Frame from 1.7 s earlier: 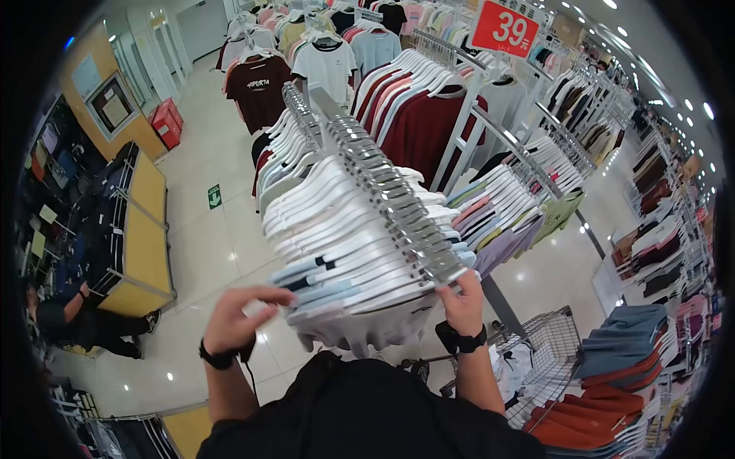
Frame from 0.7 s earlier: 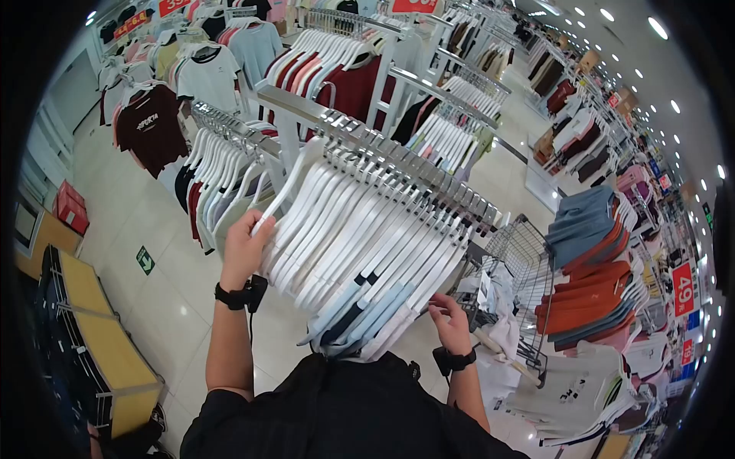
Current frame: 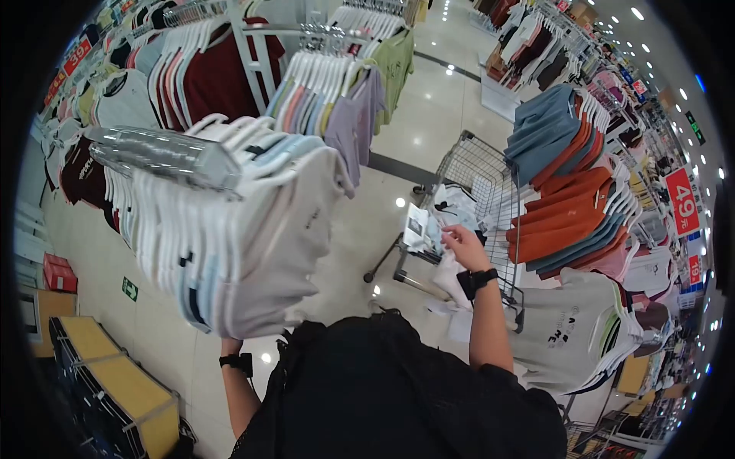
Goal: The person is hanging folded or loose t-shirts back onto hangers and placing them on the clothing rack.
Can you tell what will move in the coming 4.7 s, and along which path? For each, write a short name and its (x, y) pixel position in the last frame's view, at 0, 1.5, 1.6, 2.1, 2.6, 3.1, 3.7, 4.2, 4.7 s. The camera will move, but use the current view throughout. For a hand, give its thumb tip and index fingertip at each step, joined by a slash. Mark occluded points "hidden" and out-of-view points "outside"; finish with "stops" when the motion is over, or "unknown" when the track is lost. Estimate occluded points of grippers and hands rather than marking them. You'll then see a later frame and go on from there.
white plastic hanger: hidden (379, 391) (382, 412) (398, 397) (418, 378) (366, 436) outside outside outside
pale beige t-shirt: (451, 279) (461, 356) (444, 376) (382, 416) (408, 401) (383, 431) (449, 382) outside outside
left hand: (242, 322)/(238, 311) (356, 425)/(362, 426) (365, 428)/(371, 435) (388, 420)/(384, 407) (421, 448)/(402, 431) outside outside outside outside
right hand: (443, 237)/(443, 231) (453, 408)/(449, 414) (445, 435)/(443, 442) (431, 450)/(427, 449) (430, 371)/(427, 336) (434, 375)/(429, 369) (461, 380)/(453, 379) outside outside

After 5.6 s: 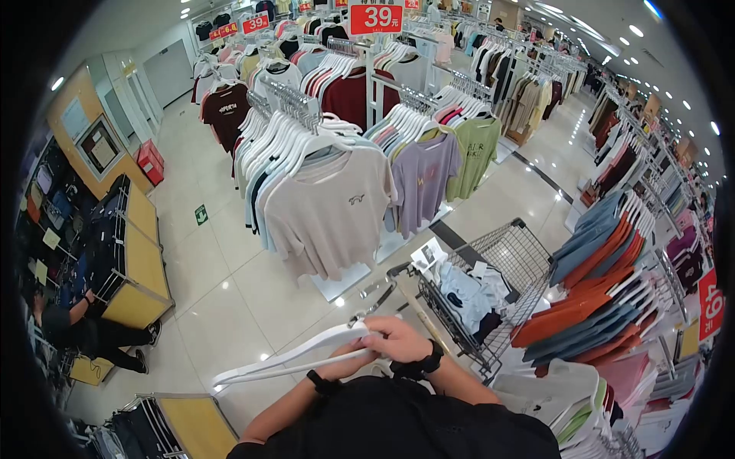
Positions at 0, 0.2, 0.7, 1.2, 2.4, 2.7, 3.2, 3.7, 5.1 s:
white plastic hanger: (327, 342) (333, 323) (364, 257) (315, 235) (382, 170) (391, 182) (374, 168) (320, 144) (317, 151)
pale beige t-shirt: (373, 369) (370, 354) (350, 292) (310, 264) (366, 217) (365, 210) (368, 202) (336, 183) (333, 210)
left hand: (378, 352)/(380, 340) (374, 341)/(375, 338) (297, 285)/(289, 279) (262, 248)/(253, 247) (314, 202)/(308, 202) (313, 182)/(307, 187) (333, 191)/(329, 181) (297, 180)/(287, 185) (242, 151)/(243, 148)
right hand: (362, 341)/(356, 340) (368, 325)/(361, 323) (397, 262)/(395, 257) (339, 244)/(337, 244) (409, 184)/(407, 180) (413, 182)/(409, 177) (398, 174)/(394, 166) (365, 139)/(361, 128) (405, 216)/(405, 217)

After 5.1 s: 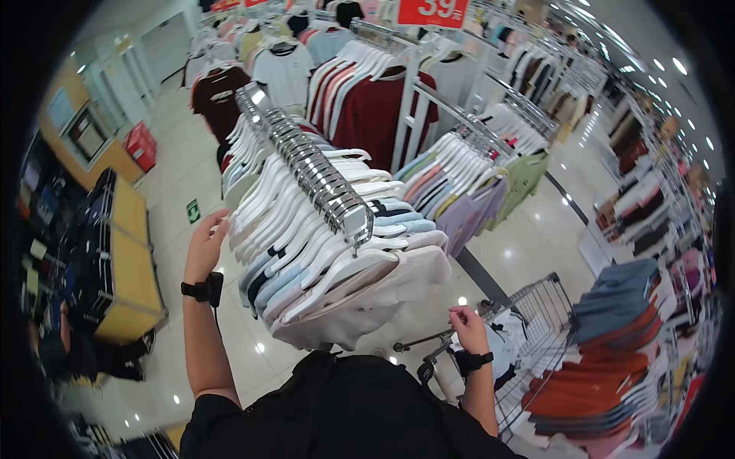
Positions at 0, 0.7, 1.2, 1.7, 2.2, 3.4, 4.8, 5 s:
white plastic hanger: hidden (266, 183) (261, 164) (249, 269) (251, 343) (314, 416) outside (450, 453)
light blue t-shirt with navy trim: (505, 342) (505, 342) (505, 342) (505, 342) (505, 342) (504, 400) outside (506, 455)
left hand: (225, 223)/(227, 213) (242, 205)/(243, 214) (238, 184)/(238, 199) (234, 216)/(247, 218) (231, 320)/(232, 332) (296, 425)/(291, 430) outside outside
right hand: (452, 315)/(450, 312) (386, 356)/(389, 353) (381, 379)/(386, 376) (431, 394)/(433, 391) (498, 369)/(497, 366) (535, 395)/(531, 406) (540, 455)/(542, 449) (544, 446)/(543, 445)

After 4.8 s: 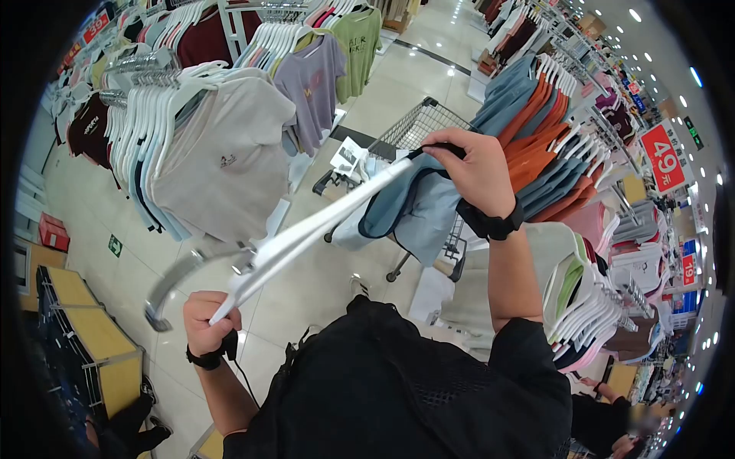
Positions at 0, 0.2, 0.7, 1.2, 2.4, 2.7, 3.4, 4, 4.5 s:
white plastic hanger: (293, 243) (334, 208) (388, 128) (404, 117) (304, 100) (193, 92) (161, 89) (184, 74) (189, 90)
light blue t-shirt with navy trim: (408, 212) (417, 184) (426, 153) (411, 173) (347, 155) (266, 144) (172, 145) (175, 115) (196, 126)
left hand: (230, 323)/(234, 326) (277, 279)/(272, 285) (283, 184)/(293, 186) (344, 182)/(342, 182) (258, 194)/(255, 192) (160, 206)/(159, 217) (139, 166)/(140, 176) (156, 141)/(157, 138) (169, 153)/(166, 141)
right hand: (437, 153)/(432, 144) (429, 140)/(422, 134) (435, 105)/(416, 120) (436, 117)/(418, 109) (397, 110)/(399, 77) (373, 98)/(372, 97) (274, 148)/(272, 148) (277, 152)/(277, 151) (257, 119)/(255, 114)

